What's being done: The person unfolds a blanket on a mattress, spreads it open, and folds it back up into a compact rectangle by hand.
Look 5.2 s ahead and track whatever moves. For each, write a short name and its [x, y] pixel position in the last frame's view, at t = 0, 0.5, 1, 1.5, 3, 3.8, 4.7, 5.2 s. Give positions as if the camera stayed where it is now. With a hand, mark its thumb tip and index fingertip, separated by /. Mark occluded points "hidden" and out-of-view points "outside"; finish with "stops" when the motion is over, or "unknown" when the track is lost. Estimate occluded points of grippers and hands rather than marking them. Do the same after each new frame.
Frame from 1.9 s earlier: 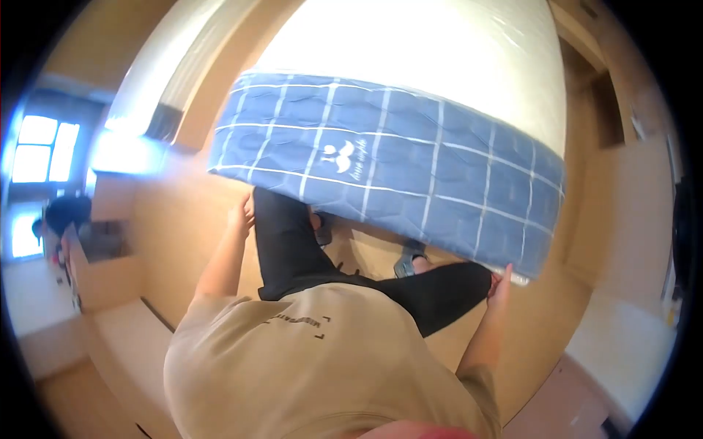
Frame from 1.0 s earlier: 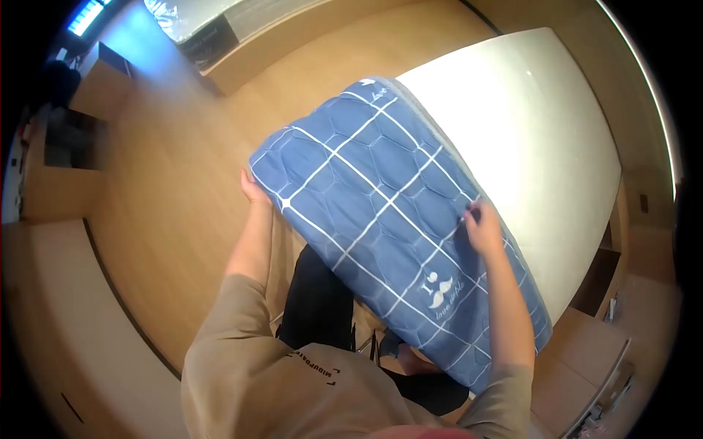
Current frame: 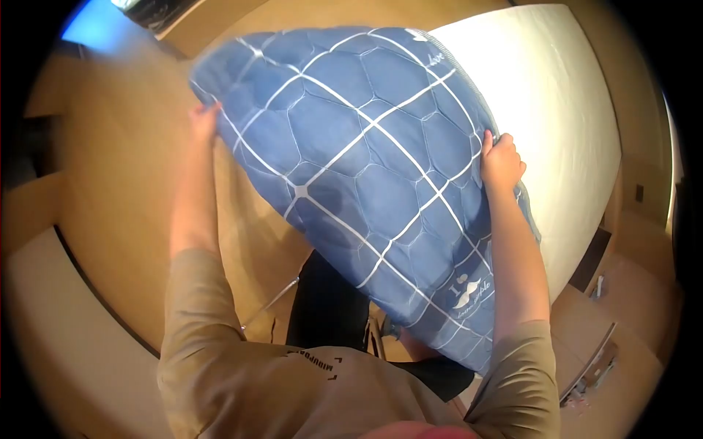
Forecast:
blue checked quilted blanket: [368, 187] [436, 222] [458, 253] [472, 283] [475, 294] [489, 305] [469, 271] [481, 287]
left hand: [219, 105]/[206, 108] [300, 172]/[279, 146] [376, 206]/[379, 164] [398, 195]/[400, 157] [527, 302]/[539, 289] [518, 324]/[500, 308] [458, 341]/[452, 328] [527, 286]/[521, 278]
right hand: [486, 135]/[499, 148] [537, 237]/[535, 244] [540, 244]/[534, 248] [530, 340]/[530, 341] [484, 371]/[483, 362] [492, 375]/[498, 376] [483, 370]/[480, 360] [492, 381]/[490, 370]

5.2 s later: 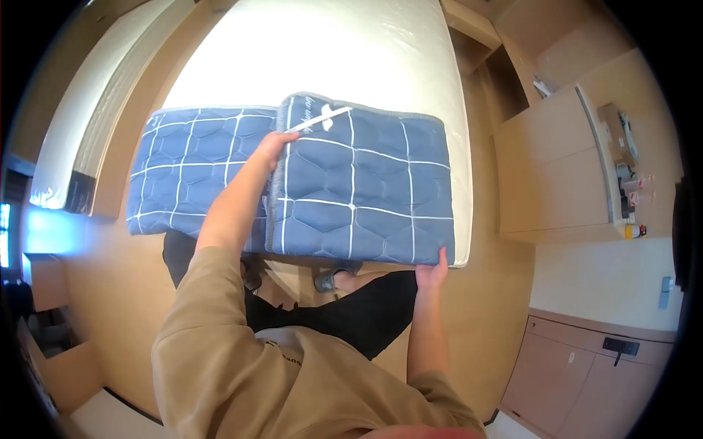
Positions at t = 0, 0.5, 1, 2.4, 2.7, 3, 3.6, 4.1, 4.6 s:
blue checked quilted blanket: [313, 181] [310, 182] [310, 183] [245, 178] [225, 176] [197, 177] [161, 179] [152, 175] [218, 180]
left hand: [298, 137]/[301, 139] [300, 139]/[301, 141] [294, 199]/[296, 186] [276, 196]/[280, 192] [247, 196]/[248, 197] [129, 199]/[133, 199] [101, 210]/[112, 213] [78, 172]/[76, 166] [193, 265]/[194, 251]
right hand: [443, 246]/[435, 239] [448, 253]/[453, 256] [430, 223]/[441, 226] [429, 223]/[449, 225] [309, 208]/[333, 186] [278, 215]/[294, 188] [272, 215]/[293, 200] [273, 213]/[298, 202] [240, 206]/[256, 201]

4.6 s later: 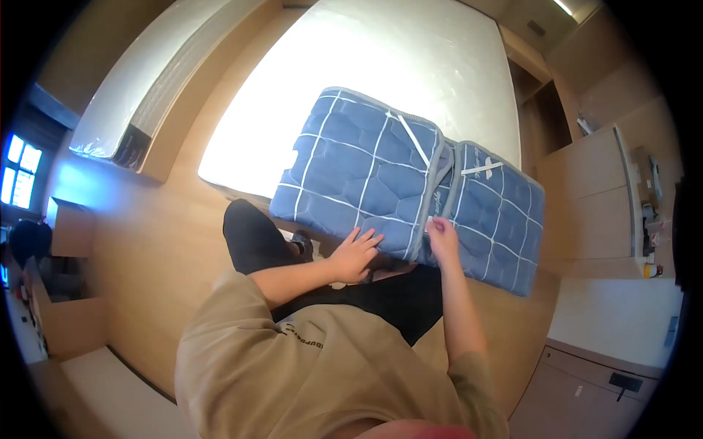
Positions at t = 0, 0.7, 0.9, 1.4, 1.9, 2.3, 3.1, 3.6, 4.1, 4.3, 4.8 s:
blue checked quilted blanket: [412, 192] [407, 187] [403, 183] [404, 177] [410, 180] [453, 197] [512, 226] [508, 229] [508, 220] [501, 189] [489, 179]
left hand: [366, 266]/[372, 254] [316, 218]/[317, 217] [321, 219]/[322, 220] [291, 199]/[293, 202] [295, 189]/[296, 188] [323, 144]/[317, 135] [463, 273]/[489, 247] [454, 252]/[472, 232] [466, 219]/[458, 218] [431, 180]/[429, 180] [441, 187]/[440, 183]
right hand: [428, 221]/[435, 219] [423, 204]/[425, 203] [434, 189]/[441, 182] [439, 191]/[454, 185] [404, 234]/[429, 215] [414, 242]/[427, 217] [543, 278]/[532, 273] [525, 288]/[519, 283] [535, 255]/[530, 252] [535, 221]/[522, 222] [527, 213]/[518, 219]

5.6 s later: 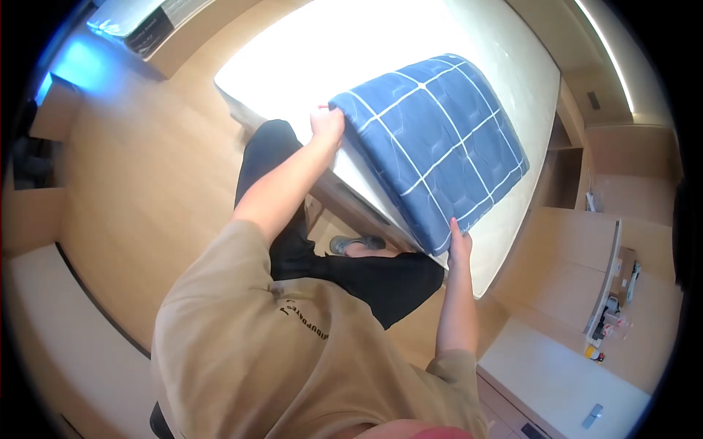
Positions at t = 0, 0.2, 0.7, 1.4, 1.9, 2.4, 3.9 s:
blue checked quilted blanket: [434, 148] [433, 149] [434, 142] [411, 145] [413, 139] [409, 153] [454, 180]
left hand: [341, 110]/[329, 106] [333, 107]/[326, 101] [361, 142]/[354, 145] [347, 125]/[345, 129] [332, 141]/[329, 147] [325, 123]/[331, 133] [504, 162]/[501, 154]
right hand: [455, 219]/[456, 220] [456, 218]/[457, 218] [450, 218]/[443, 222] [473, 217]/[459, 218] [453, 231]/[444, 231] [428, 255]/[432, 245] [507, 180]/[505, 178]

